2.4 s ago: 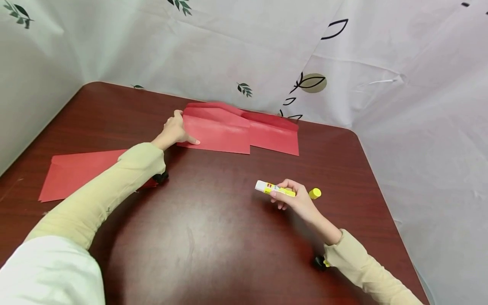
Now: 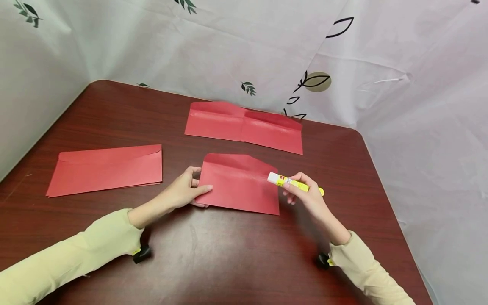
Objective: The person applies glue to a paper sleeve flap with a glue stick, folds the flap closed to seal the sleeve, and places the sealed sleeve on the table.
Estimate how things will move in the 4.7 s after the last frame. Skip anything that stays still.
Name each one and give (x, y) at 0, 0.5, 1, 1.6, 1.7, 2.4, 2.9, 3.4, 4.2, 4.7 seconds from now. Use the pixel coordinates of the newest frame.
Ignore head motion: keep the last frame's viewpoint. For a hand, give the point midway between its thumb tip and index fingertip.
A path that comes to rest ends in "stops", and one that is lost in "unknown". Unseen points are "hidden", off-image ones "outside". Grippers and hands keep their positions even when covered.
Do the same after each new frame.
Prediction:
yellow and white glue stick: (288, 183) (288, 182) (288, 174) (286, 175) (284, 175) (274, 174) (264, 172) (254, 170) (231, 167) (219, 165)
left hand: (202, 178) (202, 180) (218, 215) (218, 219) (218, 219) unknown
right hand: (284, 185) (284, 184) (285, 175) (282, 172) (282, 172) (269, 171) (258, 170) (247, 169) (223, 167) (212, 164)

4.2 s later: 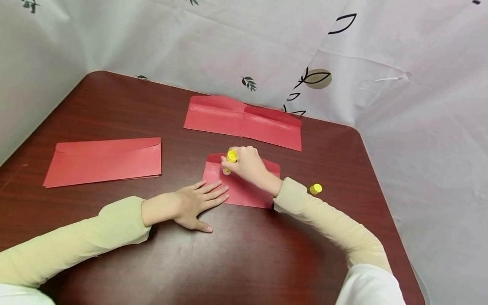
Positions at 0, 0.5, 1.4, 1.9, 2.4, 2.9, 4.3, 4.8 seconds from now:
yellow and white glue stick: (230, 162) (219, 159) (214, 160) (230, 162) (245, 164) (261, 166) (288, 152) (270, 139)
right hand: (223, 161) (212, 158) (205, 159) (224, 161) (239, 163) (254, 165) (282, 148) (263, 140)

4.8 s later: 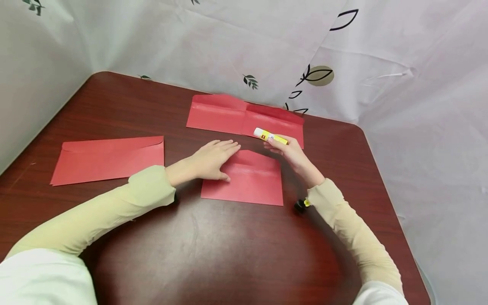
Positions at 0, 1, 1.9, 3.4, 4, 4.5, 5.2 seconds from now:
yellow and white glue stick: (271, 137) (263, 148) (257, 160) (253, 162) (253, 162) (255, 164) (258, 164)
left hand: (231, 165) (229, 168) (237, 183) unknown
right hand: (264, 138) (256, 149) (251, 161) (247, 165) (247, 165) (249, 166) (252, 167)

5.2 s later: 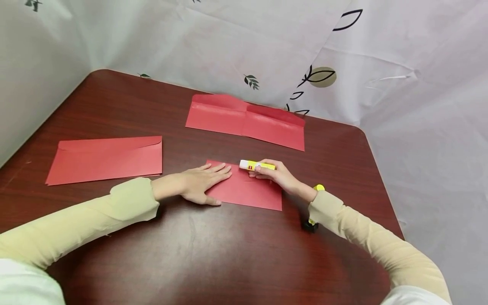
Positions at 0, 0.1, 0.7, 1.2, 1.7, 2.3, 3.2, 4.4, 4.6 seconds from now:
yellow and white glue stick: (258, 166) (262, 167) (271, 167) (267, 167) (249, 165) (251, 166) (256, 163) (286, 167) (291, 171)
red paper envelope: (243, 186) (243, 186) (243, 186) (243, 186) (243, 186) (243, 186) (242, 186) (228, 174) (207, 164)
left hand: (223, 189) (221, 187) (213, 185) (212, 184) unknown
right hand: (252, 169) (256, 169) (265, 170) (259, 169) (242, 167) (244, 169) (250, 165) (281, 169) (286, 174)

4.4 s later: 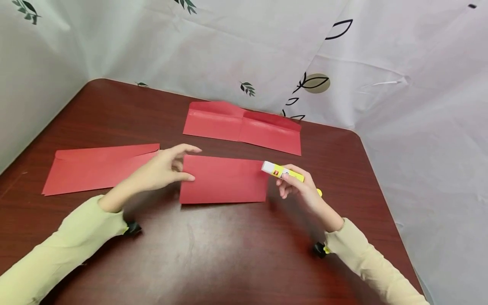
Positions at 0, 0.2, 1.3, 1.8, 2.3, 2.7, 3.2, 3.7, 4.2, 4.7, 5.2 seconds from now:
yellow and white glue stick: (283, 173) (288, 176) (300, 194) (301, 194) (298, 193) (288, 193) (275, 198) (274, 193) (280, 190) stops
red paper envelope: (225, 180) (204, 172) (111, 158) (114, 168) (118, 169) stops
left hand: (193, 165) (163, 151) (48, 136) (54, 155) (100, 142) (160, 132) (209, 127) (234, 124) (244, 130) stops
right hand: (278, 174) (283, 179) (296, 198) (297, 197) (294, 195) (287, 199) (274, 205) (274, 199) (279, 193) stops

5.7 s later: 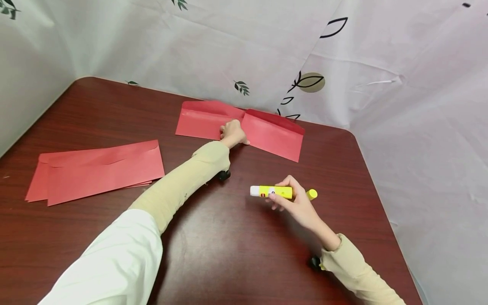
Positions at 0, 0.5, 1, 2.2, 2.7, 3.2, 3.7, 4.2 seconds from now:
yellow and white glue stick: (271, 191) (272, 191) (273, 191) (273, 190) (272, 189) (272, 183) (275, 173) (276, 166)
red paper envelope: (271, 135) (274, 140) (272, 142) (236, 162) (234, 176) (235, 180) stops
left hand: (241, 136) (243, 141) (240, 132) (198, 160) (193, 172) (199, 179) (218, 203) (216, 205)

